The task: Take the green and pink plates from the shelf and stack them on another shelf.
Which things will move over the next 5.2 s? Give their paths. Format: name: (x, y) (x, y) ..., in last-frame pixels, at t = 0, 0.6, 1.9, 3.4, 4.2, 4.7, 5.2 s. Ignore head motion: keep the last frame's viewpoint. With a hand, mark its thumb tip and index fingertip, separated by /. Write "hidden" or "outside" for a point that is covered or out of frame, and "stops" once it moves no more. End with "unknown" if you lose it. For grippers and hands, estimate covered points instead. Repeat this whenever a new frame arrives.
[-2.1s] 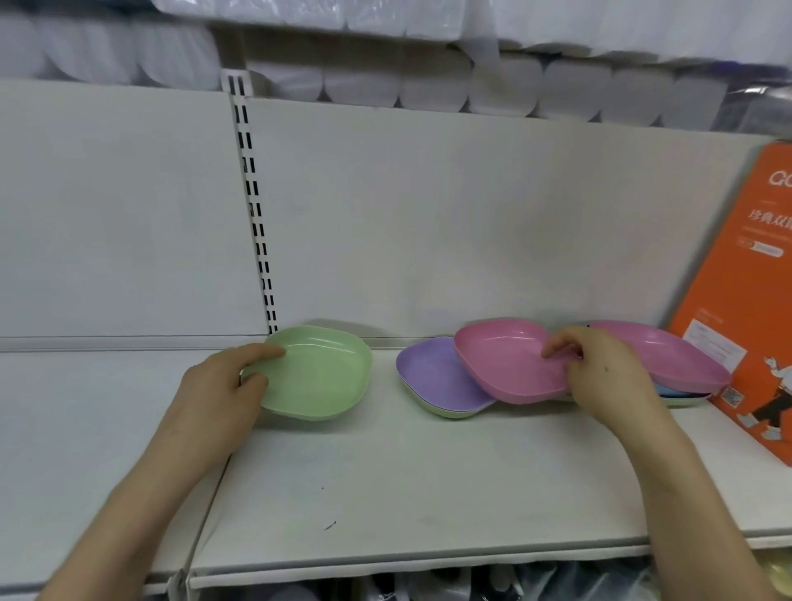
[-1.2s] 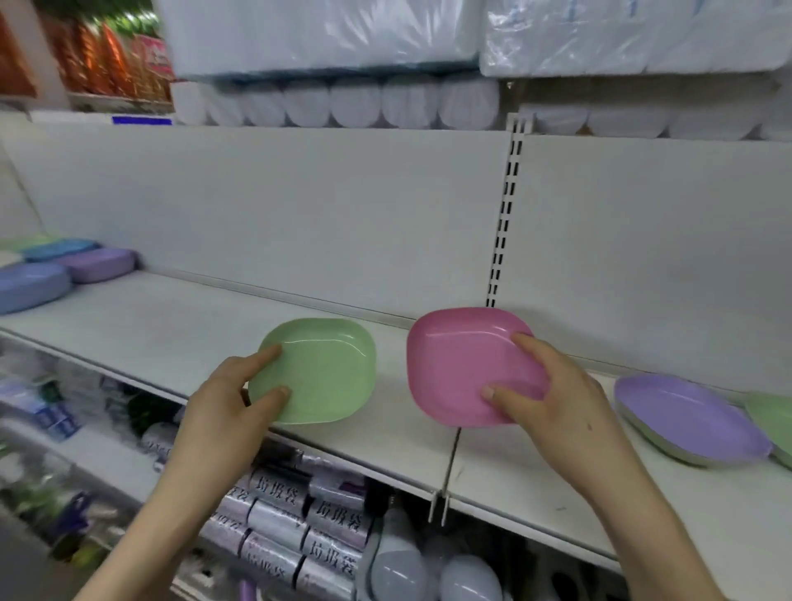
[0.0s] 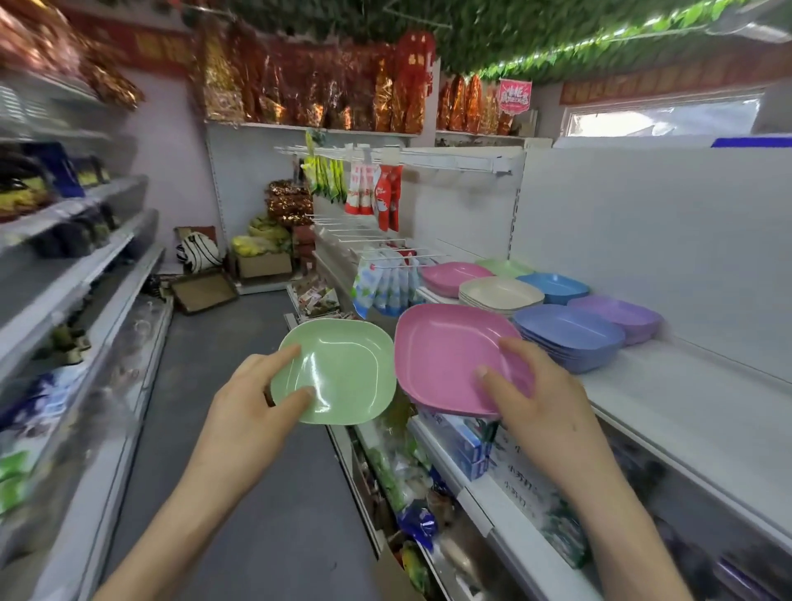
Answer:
green plastic plate: (334, 371) (359, 261) (411, 233) (496, 252) (492, 259) (492, 259) hidden
pink plastic plate: (462, 359) (433, 269) (441, 260) (451, 270) (451, 270) (451, 270) hidden
left hand: (308, 386)/(302, 342) (345, 269)/(343, 245) (405, 242)/(411, 226) (487, 257)/(499, 245) (494, 252)/(505, 242) (516, 258)/(530, 249) outside
right hand: (484, 365)/(498, 331) (439, 271)/(458, 253) (441, 264)/(458, 270) (498, 233)/(494, 233) (496, 239)/(490, 240) (527, 271)/(529, 276) unknown

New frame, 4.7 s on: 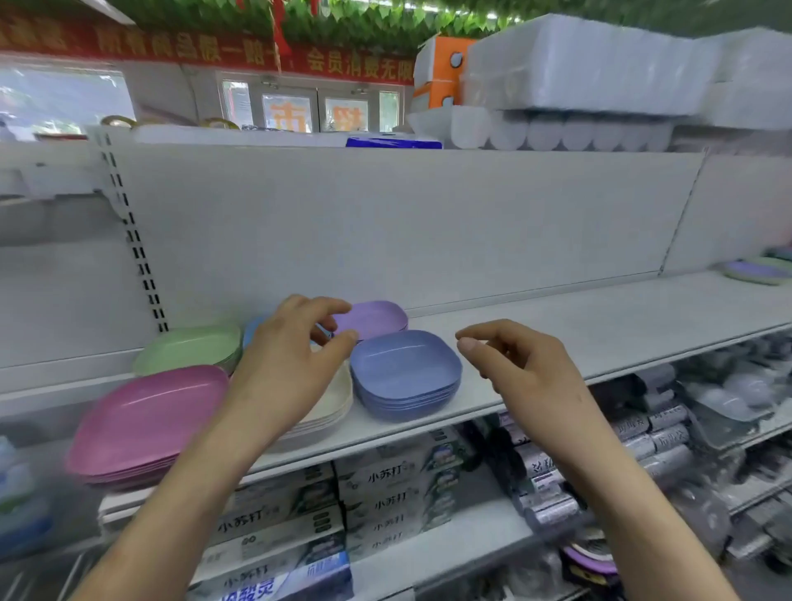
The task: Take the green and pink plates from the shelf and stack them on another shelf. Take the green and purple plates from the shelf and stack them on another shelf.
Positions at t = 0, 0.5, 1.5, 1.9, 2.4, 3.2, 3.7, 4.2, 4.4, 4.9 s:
purple plastic plate: hidden (752, 271) (752, 271) (752, 271) (752, 271) (737, 277) (744, 278) (756, 266) (758, 251) (779, 243)
left hand: (349, 329)/(354, 309) (748, 350)/(741, 331) outside outside (780, 258)/(762, 252) (749, 262)/(733, 258) (753, 266)/(735, 263) (754, 267)/(735, 265) (755, 266)/(739, 262) (752, 273)/(737, 271)
right hand: (468, 339)/(458, 342) outside outside outside outside (745, 269)/(731, 260) (752, 258)/(734, 253) (764, 245)/(747, 240) (771, 240)/(757, 238) outside/(777, 240)

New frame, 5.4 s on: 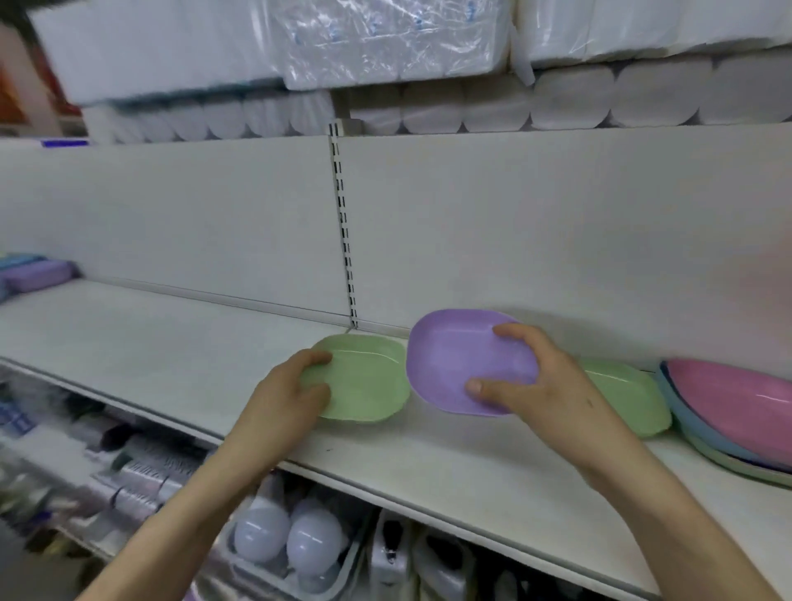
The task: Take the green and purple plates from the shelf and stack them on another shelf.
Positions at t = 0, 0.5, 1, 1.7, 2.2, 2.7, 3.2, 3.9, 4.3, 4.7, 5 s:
purple plastic plate: (471, 361) (130, 394) outside outside outside outside outside (21, 249) (63, 266) (69, 272) (76, 275)
green plastic plate: (356, 377) outside outside outside outside outside outside outside outside outside outside
left hand: (323, 388)/(333, 360) outside outside outside outside outside outside outside outside outside outside
right hand: (472, 382)/(496, 325) (99, 436)/(146, 349) outside outside outside outside outside outside (13, 266)/(49, 247) (13, 276)/(53, 264) (12, 278)/(56, 267)

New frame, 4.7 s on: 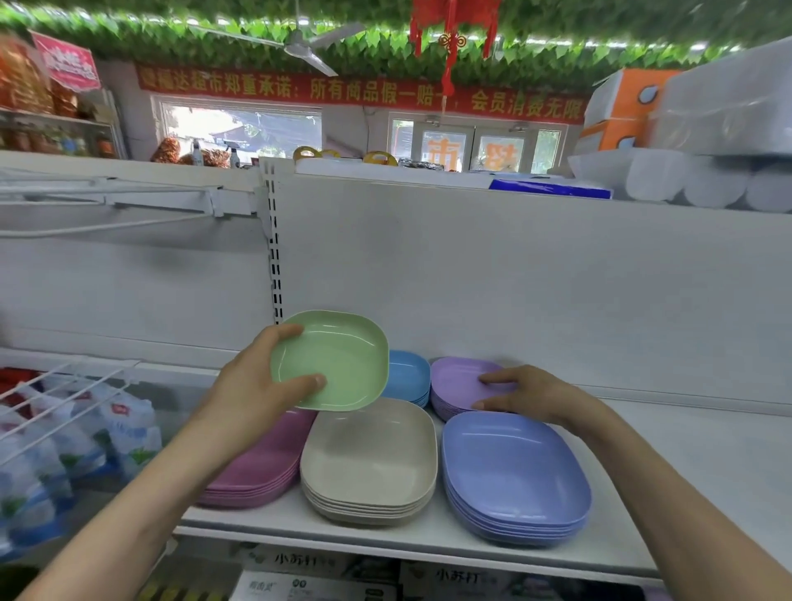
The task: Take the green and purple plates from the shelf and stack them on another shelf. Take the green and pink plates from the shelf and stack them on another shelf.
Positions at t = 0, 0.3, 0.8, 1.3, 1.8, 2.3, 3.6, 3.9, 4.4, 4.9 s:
green plastic plate: (330, 361) (292, 335) (291, 357) (302, 367) hidden hidden hidden hidden hidden hidden
left hand: (319, 378)/(301, 330) (283, 350)/(269, 305) (278, 371)/(272, 334) (289, 383)/(284, 359) (388, 349)/(378, 332) outside outside outside outside outside
right hand: (472, 405)/(479, 374) (470, 410)/(475, 377) (500, 360)/(506, 351) (483, 361)/(491, 350) (615, 398)/(617, 380) outside outside outside outside outside

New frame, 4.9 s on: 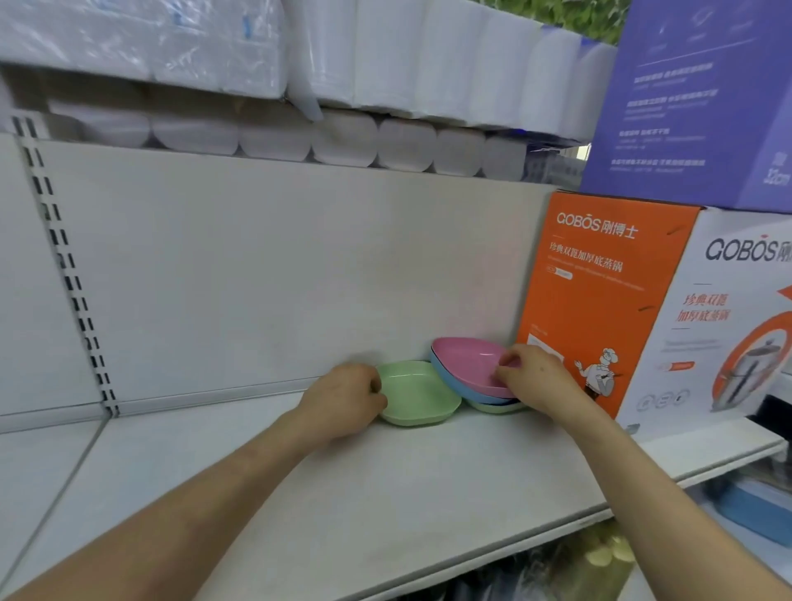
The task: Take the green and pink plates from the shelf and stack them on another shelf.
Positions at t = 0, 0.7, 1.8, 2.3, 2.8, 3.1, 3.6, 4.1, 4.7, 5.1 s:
green plastic plate: (415, 392) (338, 397) outside hidden hidden hidden hidden hidden hidden hidden
pink plastic plate: (476, 366) (468, 354) outside hidden hidden hidden hidden hidden hidden hidden
left hand: (376, 397)/(375, 395) (290, 380)/(306, 388) outside unknown
right hand: (499, 368)/(500, 365) (530, 351)/(494, 333) outside unknown

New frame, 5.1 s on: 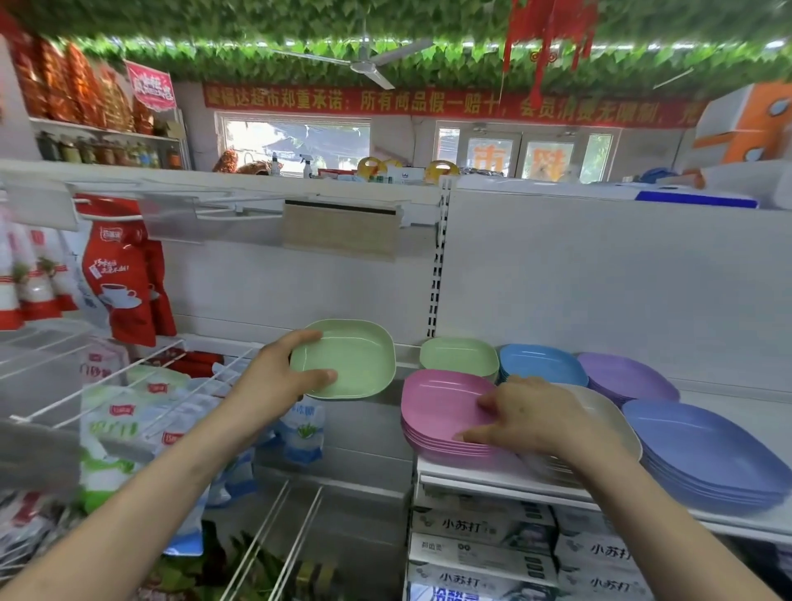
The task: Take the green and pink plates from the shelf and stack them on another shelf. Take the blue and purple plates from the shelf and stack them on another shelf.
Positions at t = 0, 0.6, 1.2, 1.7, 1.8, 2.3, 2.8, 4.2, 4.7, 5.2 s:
green plastic plate: (343, 359) (399, 350) (447, 346) (461, 358) (461, 359) hidden hidden hidden hidden hidden
left hand: (332, 370)/(322, 330) (390, 361)/(380, 323) (436, 353)/(428, 325) (452, 371)/(441, 347) (452, 372)/(441, 348) (565, 341)/(552, 340) outside outside outside outside
right hand: (457, 432)/(506, 429) (500, 407)/(503, 375) (580, 351)/(571, 357) (579, 347)/(568, 358) (580, 350)/(571, 362) (708, 383)/(706, 399) outside unknown

